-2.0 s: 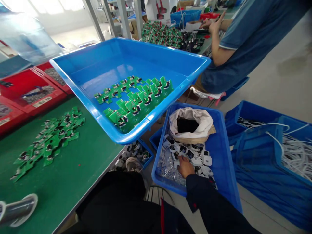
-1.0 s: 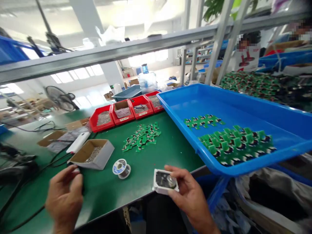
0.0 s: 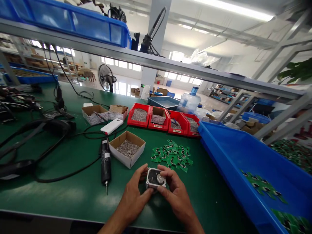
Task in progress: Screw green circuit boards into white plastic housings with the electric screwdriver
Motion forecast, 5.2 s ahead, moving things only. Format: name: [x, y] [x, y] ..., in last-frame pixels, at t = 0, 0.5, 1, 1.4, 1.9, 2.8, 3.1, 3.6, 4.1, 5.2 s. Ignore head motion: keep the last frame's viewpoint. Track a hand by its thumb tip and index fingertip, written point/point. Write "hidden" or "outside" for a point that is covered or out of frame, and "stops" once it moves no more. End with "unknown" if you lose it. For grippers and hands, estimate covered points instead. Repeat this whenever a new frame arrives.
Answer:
white plastic housing with gear: [156, 178] [160, 179] stops
left hand: [151, 188]/[147, 167] [154, 191]/[157, 183] [151, 188]/[152, 178] [157, 179]/[165, 178] [157, 181]/[162, 182] [136, 144]/[136, 143] [134, 150]/[132, 148] [135, 148]/[132, 146] [136, 151]/[133, 149] [156, 177]/[155, 182]
right hand: [159, 187]/[161, 176] [171, 168]/[169, 159] [173, 164]/[172, 160] [164, 189]/[163, 161] [163, 193]/[159, 167] [163, 186]/[157, 174] stops

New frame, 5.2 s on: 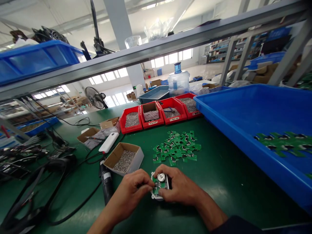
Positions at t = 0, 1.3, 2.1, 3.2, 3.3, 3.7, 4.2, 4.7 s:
left hand: [151, 186]/[151, 192] [133, 156]/[129, 157] [148, 183]/[148, 185] [139, 158]/[136, 161] [134, 154]/[133, 156] [135, 157]/[132, 158] [145, 167]/[145, 169] [156, 182]/[157, 188]

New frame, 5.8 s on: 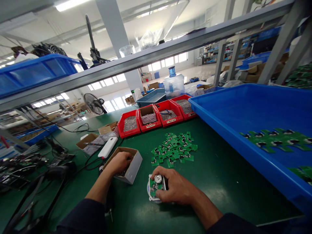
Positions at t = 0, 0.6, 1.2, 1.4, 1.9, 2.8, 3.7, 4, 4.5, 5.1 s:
small metal screw: hidden hidden hidden hidden [130, 152] [156, 185] hidden hidden hidden hidden
left hand: [135, 159]/[132, 160] [129, 156]/[128, 157] [134, 158]/[131, 160] [131, 153]/[129, 157] [131, 151]/[130, 153] [153, 182]/[154, 189] [154, 184]/[155, 190] [154, 185]/[153, 189] [154, 184]/[155, 190] [111, 176]/[108, 169]

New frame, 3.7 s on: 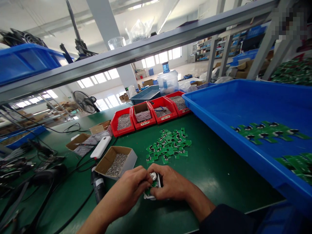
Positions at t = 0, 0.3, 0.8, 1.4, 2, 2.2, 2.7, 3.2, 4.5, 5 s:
black electric screwdriver: [99, 187] [99, 187] [99, 187] [99, 187] [77, 185] [59, 169] [92, 152] [98, 152] [99, 150] [107, 155]
left hand: [148, 182]/[149, 188] [148, 183]/[148, 187] [148, 182]/[149, 187] [103, 177]/[100, 170] [86, 183]/[88, 180] [67, 176]/[76, 165] [120, 166]/[118, 144] [129, 168]/[125, 148] [128, 163]/[124, 149] [140, 169]/[132, 153]

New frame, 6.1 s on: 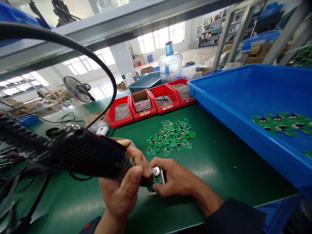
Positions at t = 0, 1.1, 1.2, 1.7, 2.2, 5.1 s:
black electric screwdriver: [89, 154] [90, 148] [86, 150] [82, 149] [70, 164] hidden
left hand: [138, 165]/[130, 143] [141, 158]/[129, 140] [140, 160]/[129, 141] [139, 160]/[129, 140] [137, 170]/[132, 147] unknown
right hand: [157, 188]/[150, 175] [156, 188]/[150, 175] [156, 188]/[150, 175] [156, 189]/[150, 175] [156, 188]/[150, 176] outside

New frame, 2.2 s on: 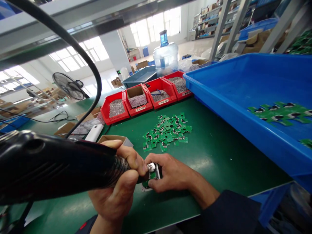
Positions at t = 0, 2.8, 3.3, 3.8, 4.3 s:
black electric screwdriver: [61, 165] hidden [69, 200] stops
white plastic housing with gear: hidden hidden hidden [228, 231] [142, 176]
right hand: [152, 185]/[145, 172] outside unknown

